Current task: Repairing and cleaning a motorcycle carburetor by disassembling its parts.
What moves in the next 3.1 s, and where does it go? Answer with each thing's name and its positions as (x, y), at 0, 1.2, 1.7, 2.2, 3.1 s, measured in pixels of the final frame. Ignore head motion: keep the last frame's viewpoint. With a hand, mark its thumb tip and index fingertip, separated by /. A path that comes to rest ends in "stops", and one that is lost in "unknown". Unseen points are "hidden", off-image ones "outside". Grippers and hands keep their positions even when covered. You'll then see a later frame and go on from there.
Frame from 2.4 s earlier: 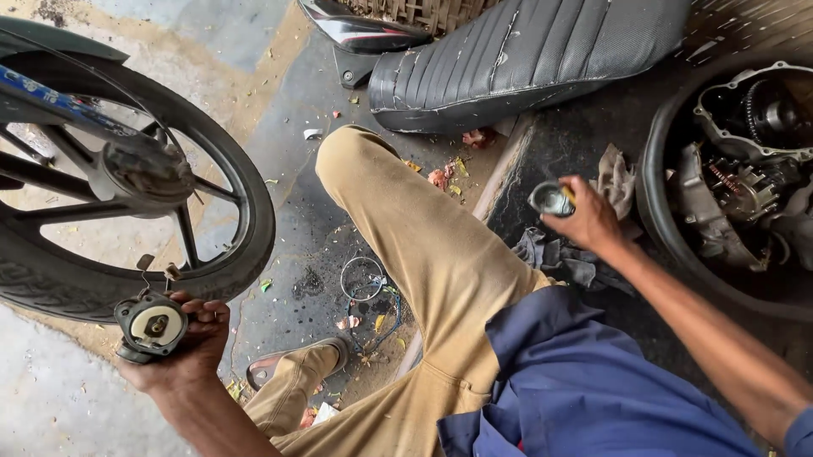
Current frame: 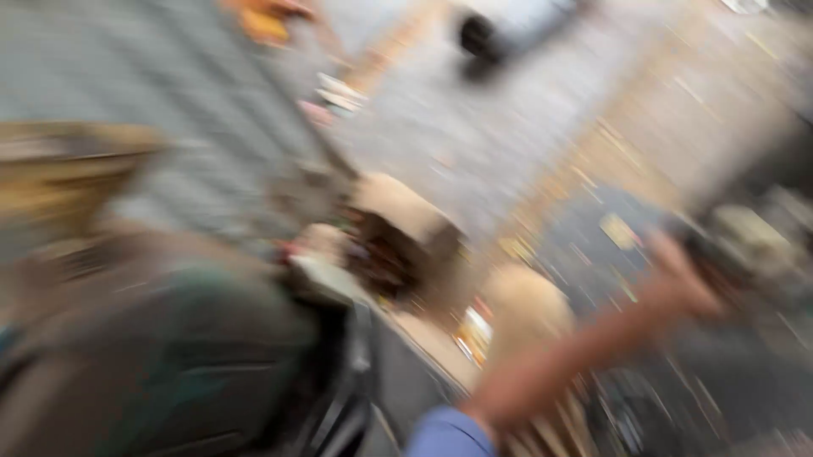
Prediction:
carburetor with cream float: (743, 248) (590, 171) (623, 188) (649, 208) (694, 269)
green-handled screwdriver: hidden (628, 235) (646, 254) (667, 269) (721, 285)
yellow-handled screwdriver: hidden (744, 288) (724, 291) (714, 309) hidden
left hand: (596, 184)/(650, 187) (562, 165)/(616, 153) (600, 169)/(647, 168) (622, 185)/(670, 189) (659, 236)/(689, 248)

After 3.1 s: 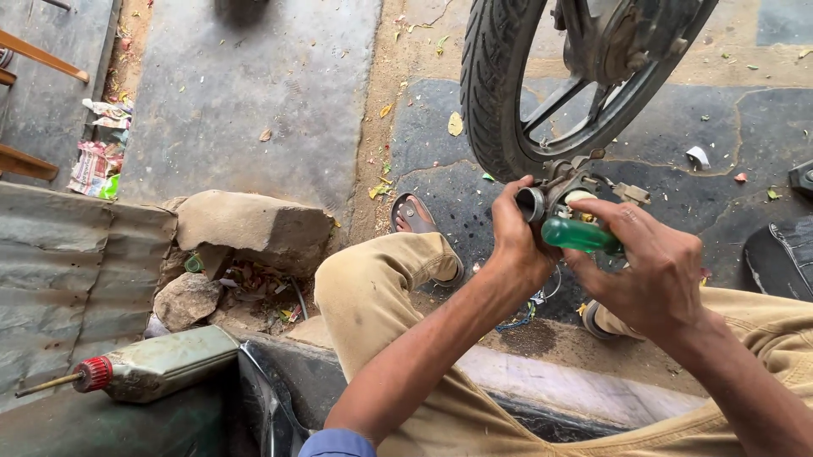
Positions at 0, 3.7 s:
carburetor with cream float: (568, 203) (553, 197)

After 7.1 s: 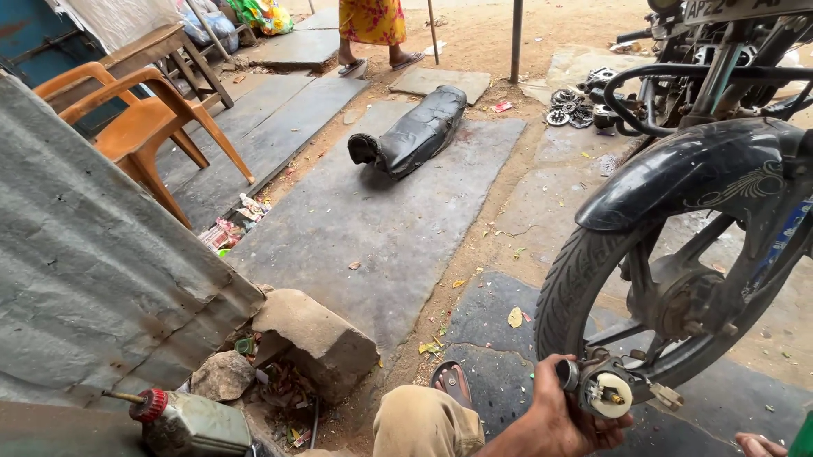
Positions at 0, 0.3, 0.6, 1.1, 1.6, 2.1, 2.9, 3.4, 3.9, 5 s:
green-handled screwdriver: hidden (802, 441) (795, 442) (792, 446) (785, 446) stops

